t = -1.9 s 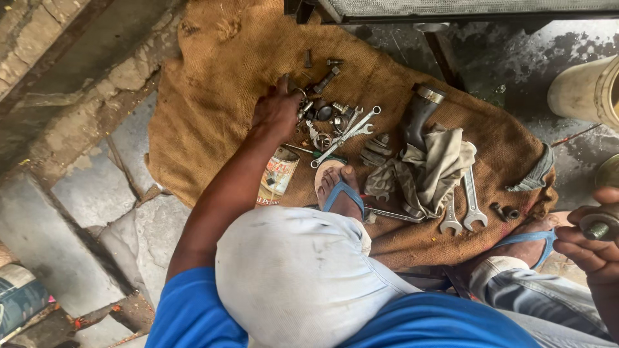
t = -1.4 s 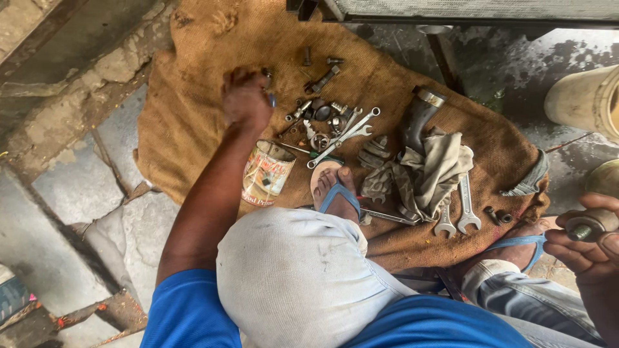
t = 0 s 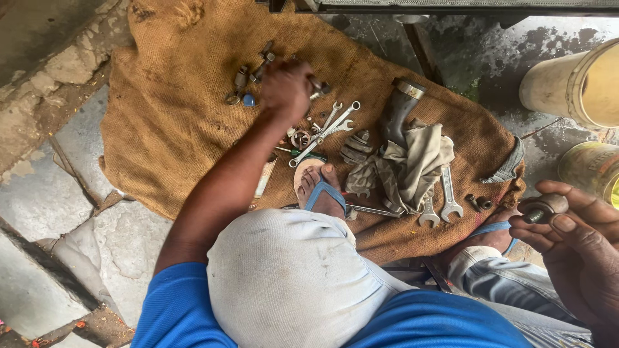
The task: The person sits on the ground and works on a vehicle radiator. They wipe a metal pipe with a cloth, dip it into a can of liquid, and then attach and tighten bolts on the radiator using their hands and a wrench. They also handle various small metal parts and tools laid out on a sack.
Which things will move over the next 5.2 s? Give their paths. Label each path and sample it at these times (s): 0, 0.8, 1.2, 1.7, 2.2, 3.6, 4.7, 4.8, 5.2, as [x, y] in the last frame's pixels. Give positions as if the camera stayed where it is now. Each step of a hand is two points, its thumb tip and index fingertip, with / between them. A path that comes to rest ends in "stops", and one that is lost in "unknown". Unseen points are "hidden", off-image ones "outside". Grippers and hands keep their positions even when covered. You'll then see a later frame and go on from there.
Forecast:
bolt with cylindrical metal spacer: [544, 208] [547, 208] [550, 212] [546, 209] [550, 211] [556, 217] [594, 224] [590, 225] [577, 234]
small labelled tin can: [265, 177] [265, 177] [252, 166] [173, 148] [205, 172] [207, 188] stops
brown burlap sack: [305, 130] [305, 130] [305, 130] [305, 130] [305, 130] [316, 151] [325, 140] stops
left hand: [309, 77]/[311, 79] [288, 113]/[288, 105] [272, 187]/[220, 136] [210, 167]/[139, 137] [232, 169]/[176, 139] [265, 163]/[269, 145] [271, 153]/[261, 134] [268, 152]/[257, 133] [255, 145]/[243, 130]
right hand: [564, 220]/[548, 196] [566, 217]/[550, 195] [561, 218]/[553, 198] [559, 214]/[549, 196] [562, 218]/[553, 196] [569, 229]/[554, 198] [618, 242]/[599, 213] [613, 245]/[595, 215] [596, 255]/[583, 216]

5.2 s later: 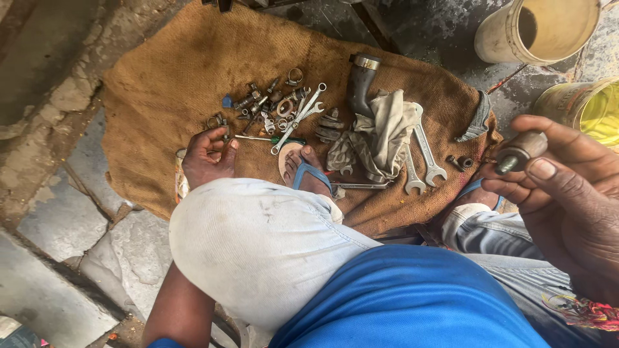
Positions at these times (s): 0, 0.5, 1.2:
bolt with cylindrical metal spacer: [521, 152] [550, 163] [590, 168]
left hand: [237, 141]/[224, 130] [158, 132]/[151, 124] [105, 122]/[96, 107]
right hand: [538, 166]/[524, 135] [568, 188]/[563, 123] [603, 192]/[600, 135]

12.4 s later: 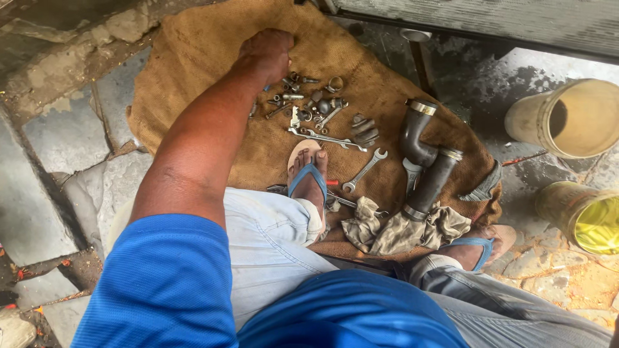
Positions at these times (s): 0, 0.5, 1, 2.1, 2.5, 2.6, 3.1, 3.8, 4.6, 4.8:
left hand: [277, 66]/[286, 50] [355, 125]/[355, 121] [443, 110]/[479, 58] [449, 157]/[470, 133] outside unknown

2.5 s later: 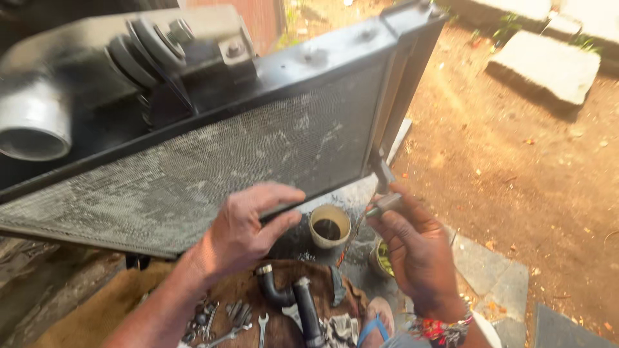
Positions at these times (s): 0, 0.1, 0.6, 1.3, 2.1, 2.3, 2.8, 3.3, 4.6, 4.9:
bolt with cylindrical metal spacer: [386, 203] [410, 173] hidden hidden [369, 31] [371, 31] [368, 30] stops
left hand: [298, 218]/[300, 196] [314, 174]/[315, 150] [358, 26]/[360, 11] [364, 43]/[367, 23] [372, 47]/[368, 30] [375, 46]/[367, 37] [373, 47]/[367, 32] [371, 43]/[368, 33] [369, 46]/[363, 36] [372, 40]/[363, 35]
right hand: [390, 215]/[390, 185] [411, 184]/[415, 152] [383, 20]/outside [375, 35]/[365, 2] [380, 31]/[367, 0] [385, 28]/[371, 5] [366, 20]/[384, 18] [371, 14]/[377, 7] [371, 20]/[384, 17] [372, 13]/[371, 5]

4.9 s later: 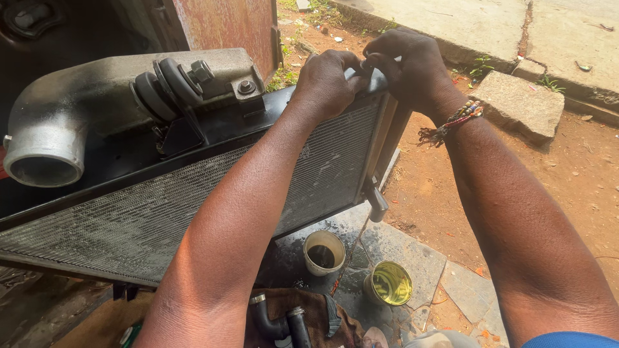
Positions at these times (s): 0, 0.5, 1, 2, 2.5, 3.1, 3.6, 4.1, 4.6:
bolt with cylindrical metal spacer: [367, 68] [366, 68] [364, 68] [347, 77] hidden hidden hidden hidden hidden
dirty grey-beige rag: hidden hidden hidden outside outside outside [341, 308] [277, 339] [277, 341]
right hand: [371, 57]/[371, 50] [359, 59]/[384, 54] [364, 46]/[381, 47] [433, 168]/[420, 167] [439, 198]/[417, 189] outside [348, 266]/[348, 267] [307, 291]/[287, 299] [329, 286]/[326, 278]

